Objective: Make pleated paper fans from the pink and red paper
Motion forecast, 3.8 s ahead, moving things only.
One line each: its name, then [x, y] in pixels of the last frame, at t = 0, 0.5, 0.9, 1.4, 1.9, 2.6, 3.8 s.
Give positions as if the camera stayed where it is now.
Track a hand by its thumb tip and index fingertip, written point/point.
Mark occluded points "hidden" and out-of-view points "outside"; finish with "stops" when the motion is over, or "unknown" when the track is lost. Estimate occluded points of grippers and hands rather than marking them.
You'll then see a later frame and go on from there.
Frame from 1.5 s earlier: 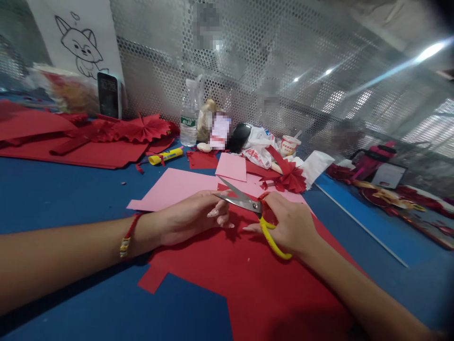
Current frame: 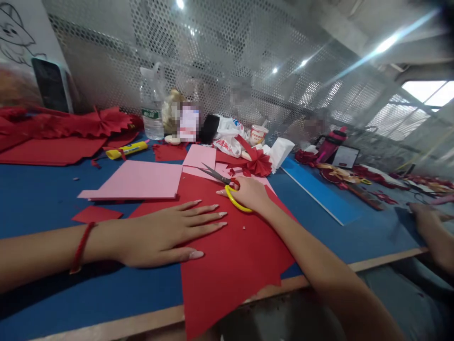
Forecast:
scissors with red and yellow handles: [228, 183] [233, 179] [234, 182] [222, 184] [206, 203] [205, 202] [214, 190]
left hand: [199, 253]/[228, 224] [255, 234]/[248, 231] [236, 213]/[226, 221] [167, 178]/[161, 201] [172, 194]/[154, 208] [174, 204]/[143, 219] [176, 189]/[156, 212]
right hand: [222, 188]/[235, 188] [233, 184]/[242, 186] [230, 187]/[242, 189] [213, 192]/[226, 189] [202, 211]/[220, 198] [200, 209]/[218, 195] [205, 199]/[222, 187]

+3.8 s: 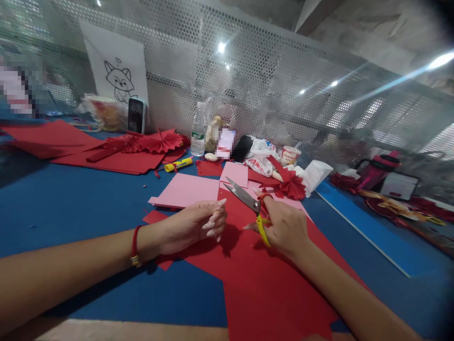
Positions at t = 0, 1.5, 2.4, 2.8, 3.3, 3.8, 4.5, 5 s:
scissors with red and yellow handles: [256, 207] [249, 217] [253, 210] [250, 214] [247, 216] [247, 217] [268, 192] [260, 194]
left hand: [227, 202]/[211, 221] [224, 215]/[208, 223] [225, 210]/[209, 221] [227, 208]/[214, 222] [226, 211]/[204, 225] [224, 215]/[206, 222] [225, 197]/[212, 213] [222, 192]/[211, 210]
right hand: [250, 214]/[262, 204] [246, 222]/[263, 217] [248, 213]/[264, 213] [241, 221]/[258, 209] [244, 220]/[260, 215] [245, 220]/[265, 220] [266, 196]/[276, 204] [270, 196]/[269, 190]

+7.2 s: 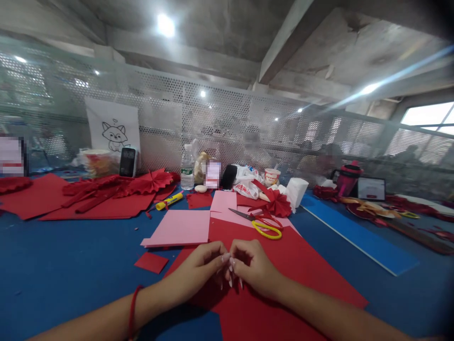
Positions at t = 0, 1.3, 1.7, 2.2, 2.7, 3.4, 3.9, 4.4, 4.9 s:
pink paper sheet with pleated edge: [180, 228] [180, 228] [180, 228] [180, 228] [180, 228] [180, 228] [193, 214] [196, 218] [181, 215]
left hand: [235, 254]/[228, 268] [236, 273]/[235, 274] [232, 274]/[238, 243] [213, 249]/[221, 238] [219, 265]/[226, 237] [220, 252]/[228, 235] [180, 224]/[195, 217] [191, 218]/[192, 210] [173, 198]/[183, 202]
right hand: [228, 261]/[233, 267] [235, 260]/[234, 264] [262, 209]/[272, 193] [255, 216]/[252, 216] [242, 237]/[237, 221] [232, 245]/[237, 249] [239, 247]/[239, 245] [262, 212]/[260, 203] [250, 227]/[254, 198]

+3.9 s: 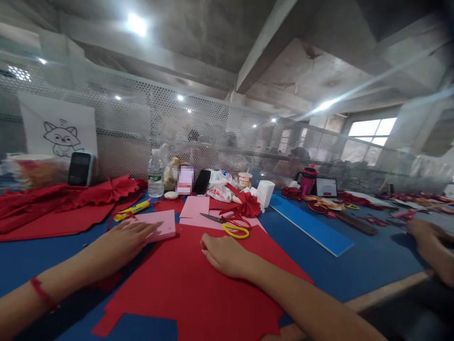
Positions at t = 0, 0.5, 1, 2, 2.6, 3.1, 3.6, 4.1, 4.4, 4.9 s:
pink paper sheet with pleated edge: [156, 224] [157, 228] [137, 226] [127, 238] [137, 242] [131, 250] [135, 255] [134, 256] [133, 258] [131, 259]
left hand: [142, 237]/[161, 228] [154, 228]/[157, 220] [131, 208]/[146, 212] [160, 245]/[160, 248] [147, 230]/[147, 238] [142, 224]/[150, 225] [148, 236]/[153, 232] [150, 233]/[157, 227] [150, 230]/[155, 227] [143, 230]/[153, 225]
right hand: [205, 253]/[206, 251] [230, 216]/[228, 207] [217, 232]/[220, 203] [162, 244]/[155, 242] [175, 227]/[174, 228] [174, 225]/[173, 223] [174, 231]/[175, 227] [175, 232]/[175, 227] [173, 233]/[176, 227] [171, 233]/[175, 228]

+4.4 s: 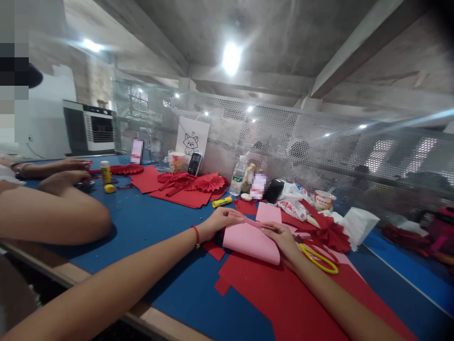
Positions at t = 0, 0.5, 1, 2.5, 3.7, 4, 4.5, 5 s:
pink paper sheet with pleated edge: [251, 241] [253, 241] [247, 248] [247, 257] stops

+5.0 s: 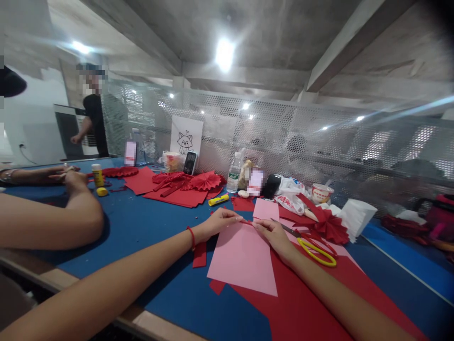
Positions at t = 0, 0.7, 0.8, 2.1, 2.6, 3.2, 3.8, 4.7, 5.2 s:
pink paper sheet with pleated edge: [243, 257] [242, 256] [242, 256] [243, 238] [242, 234] [240, 236] [241, 241] [241, 268] [255, 213]
left hand: [244, 218]/[246, 222] [244, 217]/[245, 223] [245, 218]/[244, 223] [232, 209]/[235, 206] [228, 200]/[229, 203] [240, 209]/[237, 207] [244, 214]/[240, 211] [246, 235]/[244, 234] [246, 225]/[251, 208]
right hand: [253, 223]/[250, 226] [254, 221]/[257, 235] [254, 221]/[258, 235] [261, 222]/[261, 215] [264, 225]/[261, 222] [259, 221]/[257, 221] [258, 221]/[257, 219] [245, 240]/[248, 246] [262, 217]/[268, 215]

